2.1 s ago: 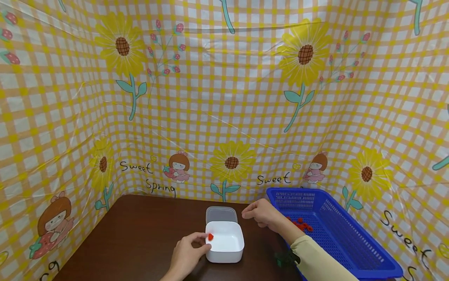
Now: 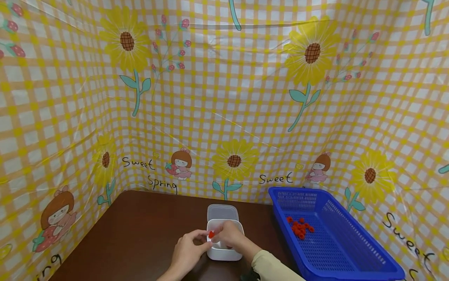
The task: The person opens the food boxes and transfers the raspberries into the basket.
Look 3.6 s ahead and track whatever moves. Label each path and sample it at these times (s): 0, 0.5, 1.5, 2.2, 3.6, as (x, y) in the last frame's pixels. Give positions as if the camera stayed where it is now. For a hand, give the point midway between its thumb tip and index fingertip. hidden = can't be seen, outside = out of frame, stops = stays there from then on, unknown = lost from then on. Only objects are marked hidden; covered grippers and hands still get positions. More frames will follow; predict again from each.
red raspberry: (211, 234) (210, 239) (212, 238) (214, 233) (278, 207)
right hand: (225, 238) (225, 239) (225, 240) (227, 233) (289, 205)

